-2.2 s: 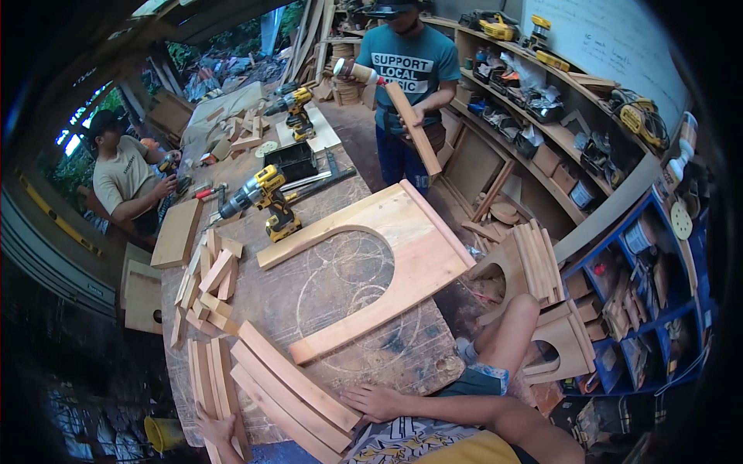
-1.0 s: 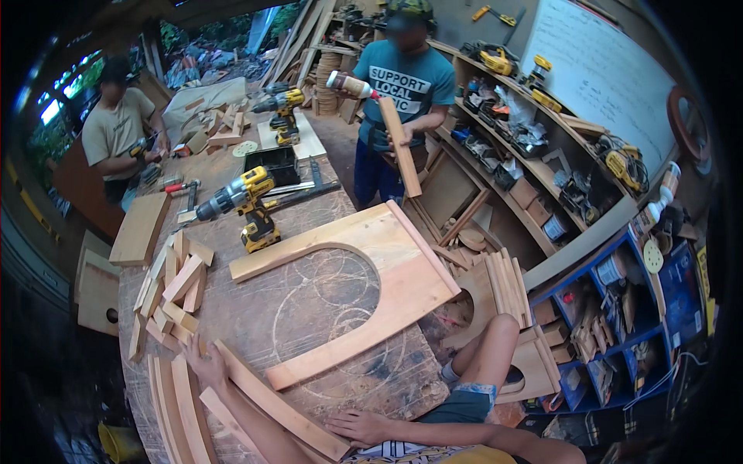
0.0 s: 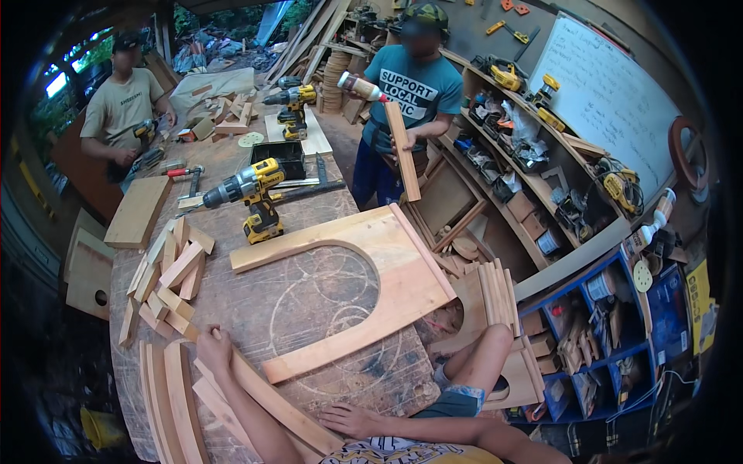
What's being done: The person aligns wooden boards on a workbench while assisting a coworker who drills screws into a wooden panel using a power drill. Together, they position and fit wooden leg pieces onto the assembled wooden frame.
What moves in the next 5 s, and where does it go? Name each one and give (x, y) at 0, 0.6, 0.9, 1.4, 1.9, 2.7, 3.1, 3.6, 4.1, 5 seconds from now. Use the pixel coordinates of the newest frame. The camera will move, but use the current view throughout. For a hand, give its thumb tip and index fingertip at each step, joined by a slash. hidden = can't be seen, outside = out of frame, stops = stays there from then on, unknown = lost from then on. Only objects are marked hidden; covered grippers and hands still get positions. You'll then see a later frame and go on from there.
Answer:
left hand: (221, 331)/(214, 326) (226, 332)/(217, 331) (224, 329)/(215, 331) (228, 324)/(217, 330) (224, 324)/(214, 329) (218, 326)/(210, 331) (219, 324)/(210, 330) (218, 324)/(209, 329) (221, 328)/(211, 331) (241, 412)/(218, 409)
right hand: (341, 438)/(320, 418) (343, 433)/(324, 419) (343, 437)/(325, 422) (343, 438)/(328, 424) (340, 436)/(323, 421) (333, 433)/(317, 420) (336, 439)/(317, 420) (337, 444)/(319, 417) (333, 430)/(311, 416) (323, 428)/(304, 403)

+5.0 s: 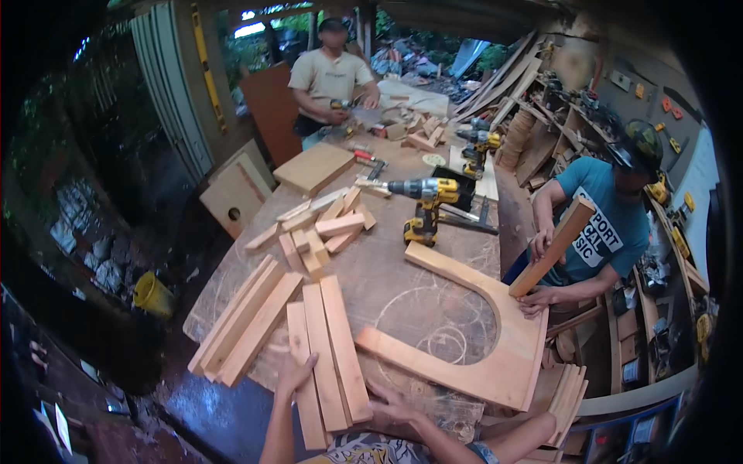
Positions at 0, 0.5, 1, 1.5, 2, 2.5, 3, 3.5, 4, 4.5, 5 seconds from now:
stack of wide wooden boards: (327, 360) (319, 356) (313, 346) (302, 349) (293, 336) stops
left hand: (313, 349)/(295, 336) (310, 340)/(295, 343) (285, 344)/(263, 328) (231, 333)/(211, 321) (237, 325)/(218, 322) (239, 324)/(213, 321) stops
right hand: (364, 404)/(366, 377) (347, 391)/(350, 376) (332, 383)/(339, 368) (308, 391)/(336, 361) (299, 380)/(326, 349) (302, 375)/(320, 345) (328, 393)/(322, 382) (392, 416)/(389, 406) (396, 413)/(397, 400) stops

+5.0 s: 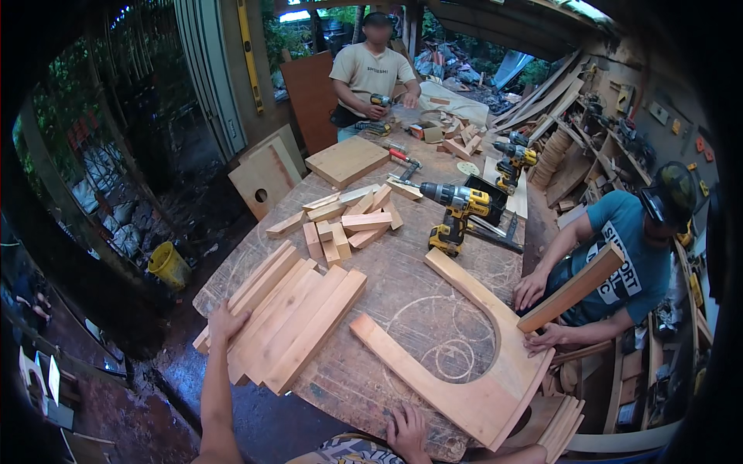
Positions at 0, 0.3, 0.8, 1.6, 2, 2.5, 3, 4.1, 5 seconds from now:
left hand: (249, 310)/(226, 297) (249, 312)/(225, 298) (252, 309)/(229, 295) (246, 312)/(225, 297) (246, 310)/(225, 296) (239, 307)/(219, 294) (262, 293)/(254, 281) (376, 319)/(376, 315) (377, 319)/(376, 316)
right hand: (391, 421)/(396, 409) (390, 421)/(395, 409) (391, 421)/(395, 410) (392, 418)/(396, 407) (393, 419)/(397, 407) (388, 418)/(392, 405) (406, 401)/(414, 389) (406, 388)/(430, 367) (408, 387)/(430, 367)

